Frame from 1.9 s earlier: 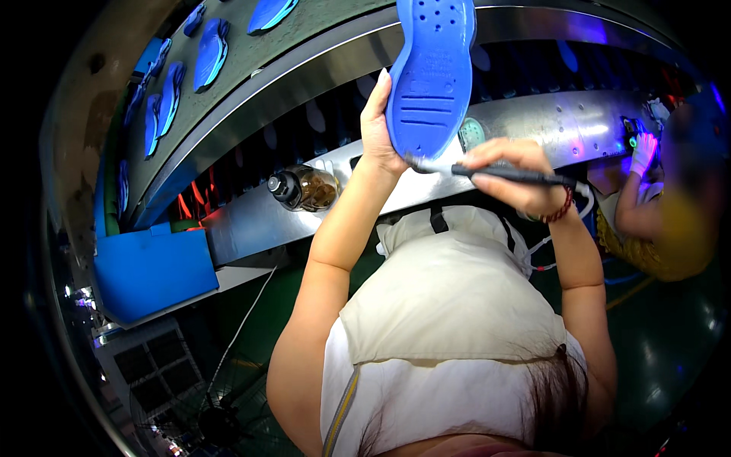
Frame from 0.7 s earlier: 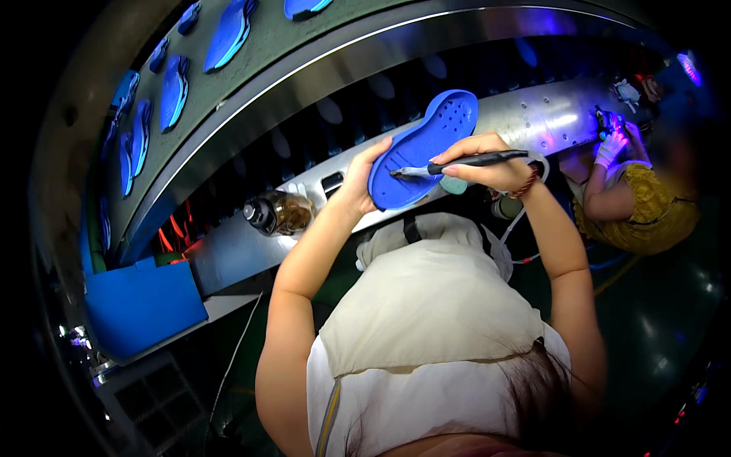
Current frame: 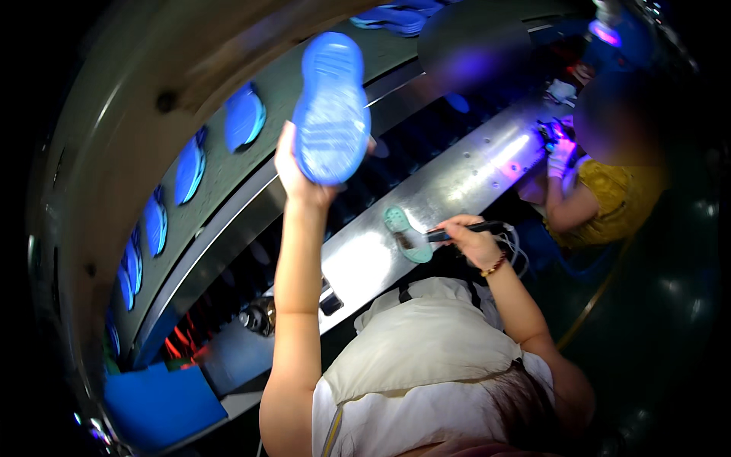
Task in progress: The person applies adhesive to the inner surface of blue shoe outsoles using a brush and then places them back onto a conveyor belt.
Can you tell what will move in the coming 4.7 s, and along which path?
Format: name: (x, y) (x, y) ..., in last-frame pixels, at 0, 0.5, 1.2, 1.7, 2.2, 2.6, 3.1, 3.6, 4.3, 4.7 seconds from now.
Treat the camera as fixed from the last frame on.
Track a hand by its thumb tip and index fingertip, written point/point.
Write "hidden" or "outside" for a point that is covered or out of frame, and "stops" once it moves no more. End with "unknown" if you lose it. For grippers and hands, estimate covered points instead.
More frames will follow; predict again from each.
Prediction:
black-handled glue brush: (451, 232) (461, 223) (484, 218) (453, 210) (439, 206) (433, 206) (402, 219) (387, 210) (407, 267) (419, 241)
blue shoe outsole: (332, 109) (288, 77) stops
blue shoe outsole: hidden (392, 18) (388, 10) (396, 40) (371, 177) (365, 240) (372, 247) (378, 249) (372, 253) (381, 251)
left hand: (287, 124)/(326, 106) (409, 34)/(384, 25) (412, 19)/(402, 13) (394, 60)/(379, 63) (338, 228)/(367, 200) (314, 237)/(371, 218) (324, 238)/(370, 217) (333, 241)/(375, 220) (325, 240)/(373, 222) (330, 238)/(384, 223)
right hand: (449, 225)/(438, 225) (460, 215)/(447, 217) (486, 210)/(475, 211) (453, 212)/(447, 205) (438, 205)/(433, 201) (435, 206)/(427, 198) (404, 218)/(393, 212) (377, 217)/(372, 210) (404, 268)/(393, 260) (411, 249)/(401, 240)

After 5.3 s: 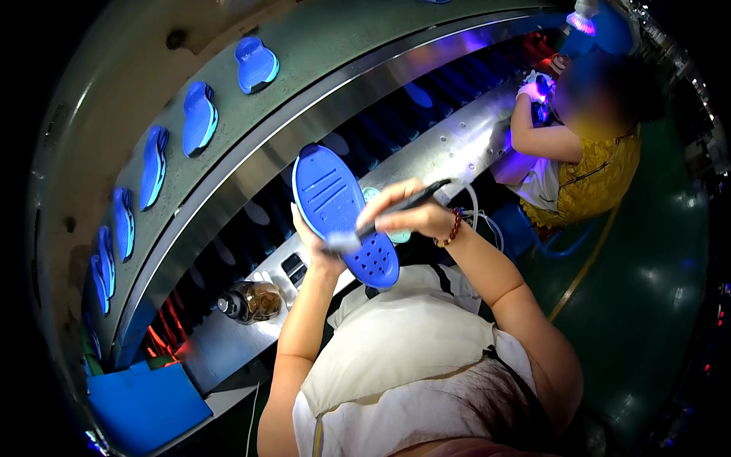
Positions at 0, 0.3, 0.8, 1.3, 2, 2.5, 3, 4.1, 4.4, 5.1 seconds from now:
black-handled glue brush: (386, 217) (386, 210) (384, 227) (387, 215) (388, 219) (412, 230) (403, 212) (401, 196) (413, 180) (410, 214)
blue shoe outsole: (344, 216) (337, 209) (309, 202) (296, 195) (342, 176) (369, 209) (364, 197) (350, 204) (366, 205) (345, 196)
left hand: (290, 206)/(337, 186) (282, 205)/(330, 176) (257, 213)/(315, 170) (242, 209)/(296, 164) (303, 195)/(334, 186) (334, 202)/(357, 206) (318, 188)/(347, 199) (304, 185)/(353, 170) (312, 180)/(368, 165) (291, 184)/(348, 155)
right hand: (375, 222)/(365, 212) (380, 213)/(369, 204) (382, 243)/(367, 233) (388, 239)/(375, 228) (382, 235)/(368, 225) (404, 246)/(389, 240) (403, 223)/(388, 215) (388, 207)/(379, 197) (403, 183)/(395, 177) (393, 220)/(383, 211)

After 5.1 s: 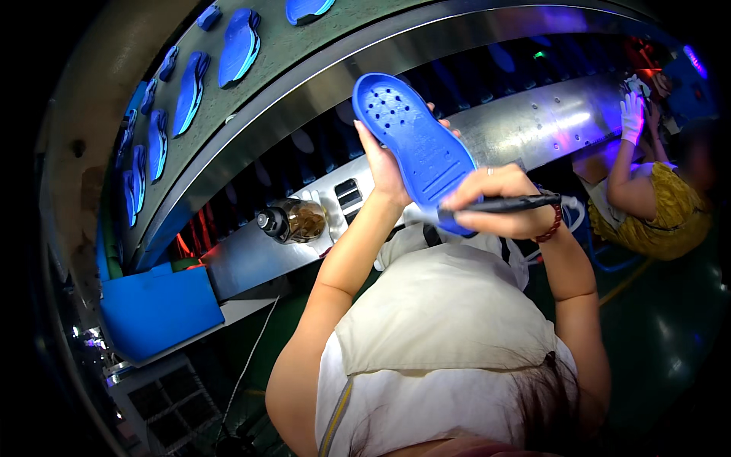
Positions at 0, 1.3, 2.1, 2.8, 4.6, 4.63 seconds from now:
black-handled glue brush: (489, 207) (468, 187) (482, 196) (504, 169) (549, 154) (549, 159)
blue shoe outsole: (417, 152) (405, 105) (455, 143) (450, 160) outside outside
left hand: (356, 122)/(432, 105) (372, 108)/(401, 91) (420, 118)/(445, 131) (422, 142)/(444, 149) outside outside
right hand: (468, 207)/(460, 192) (462, 194)/(451, 179) (477, 204)/(462, 196) (493, 186)/(481, 176) (556, 154)/(548, 150) (558, 156)/(550, 153)

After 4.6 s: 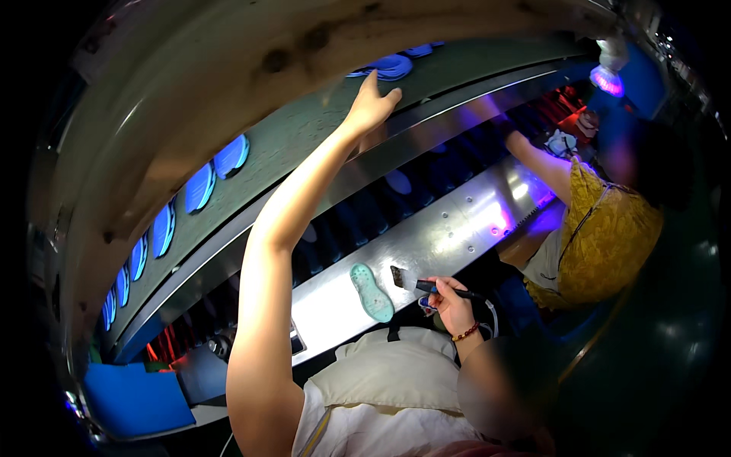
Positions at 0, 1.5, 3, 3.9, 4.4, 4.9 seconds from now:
black-handled glue brush: (432, 287) (381, 280) (312, 315) (345, 315) (335, 323) (350, 338)
blue shoe outsole: (383, 69) (314, 308) (261, 323) (246, 309) (269, 294) (310, 323)
left hand: (394, 89)/(370, 72) (283, 294)/(342, 278) (241, 303)/(289, 279) (227, 291)/(277, 267) (273, 290)/(304, 274) (304, 302)/(328, 306)
right hand: (441, 282)/(432, 280) (385, 280)/(375, 269) (308, 319)/(301, 310) (345, 323)/(335, 313) (335, 327)/(327, 319) (351, 351)/(336, 341)

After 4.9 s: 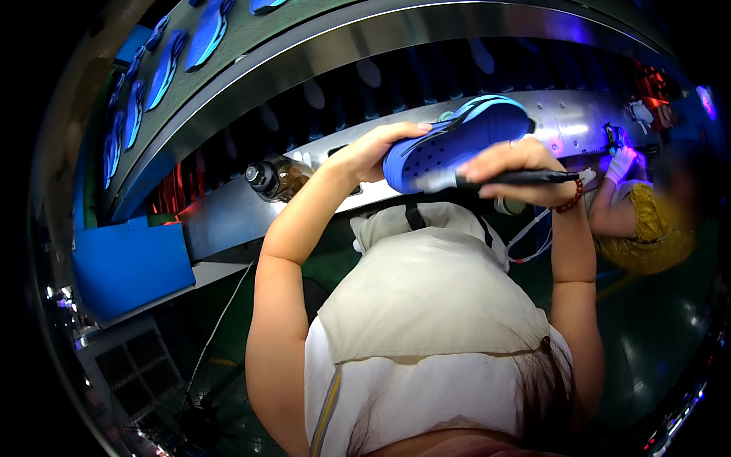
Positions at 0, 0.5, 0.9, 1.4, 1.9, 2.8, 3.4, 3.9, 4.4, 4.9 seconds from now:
black-handled glue brush: (493, 178) (508, 197) (508, 185) (477, 202) (474, 173) (483, 128) (483, 142) (509, 155) (504, 150) (468, 109)
blue shoe outsole: (457, 143) (441, 146) (410, 118) (400, 128) (393, 101) (426, 57) (467, 90) (459, 122) (436, 113) (451, 109)
left hand: (424, 125)/(441, 141) (396, 117)/(417, 136) (332, 90)/(395, 86) (339, 98)/(409, 89) (326, 77)/(403, 63) (384, 67)/(418, 57) (422, 72)/(450, 84) (433, 100)/(448, 115) (407, 95)/(422, 104) (435, 105)/(446, 109)
right hand: (486, 195)/(475, 178) (500, 207)/(491, 193) (498, 190)/(494, 170) (460, 205)/(455, 197) (463, 185)/(457, 171) (478, 138)/(474, 122) (474, 154)/(467, 139) (497, 169)/(485, 158) (496, 164)/(489, 155) (452, 100)/(458, 116)

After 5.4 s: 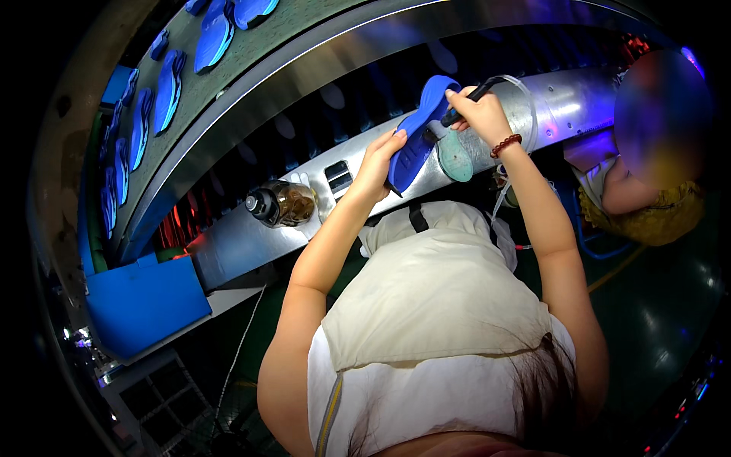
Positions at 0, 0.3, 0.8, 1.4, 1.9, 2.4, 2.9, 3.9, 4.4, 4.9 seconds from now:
black-handled glue brush: (459, 109) (444, 111) (481, 144) (525, 131) (531, 128) (531, 127) (528, 125) (509, 128) (510, 107) (447, 107)
blue shoe outsole: (420, 135) (417, 132) (413, 133) outside outside outside outside outside outside hidden
blue shoe outsole: hidden hidden hidden hidden outside outside outside outside (361, 77) (414, 146)
left hand: (402, 131)/(412, 130) (400, 126)/(417, 126) (387, 130)/(407, 131) outside outside outside outside outside (357, 136)/(360, 104) (357, 134)/(427, 121)
right hand: (448, 92)/(451, 109) (433, 112)/(437, 106) (511, 128)/(485, 135) (551, 136)/(532, 130) (553, 133)/(540, 128) (550, 130)/(537, 126) (547, 128)/(534, 123) (525, 128)/(509, 121) (519, 110)/(514, 101) (452, 106)/(442, 99)

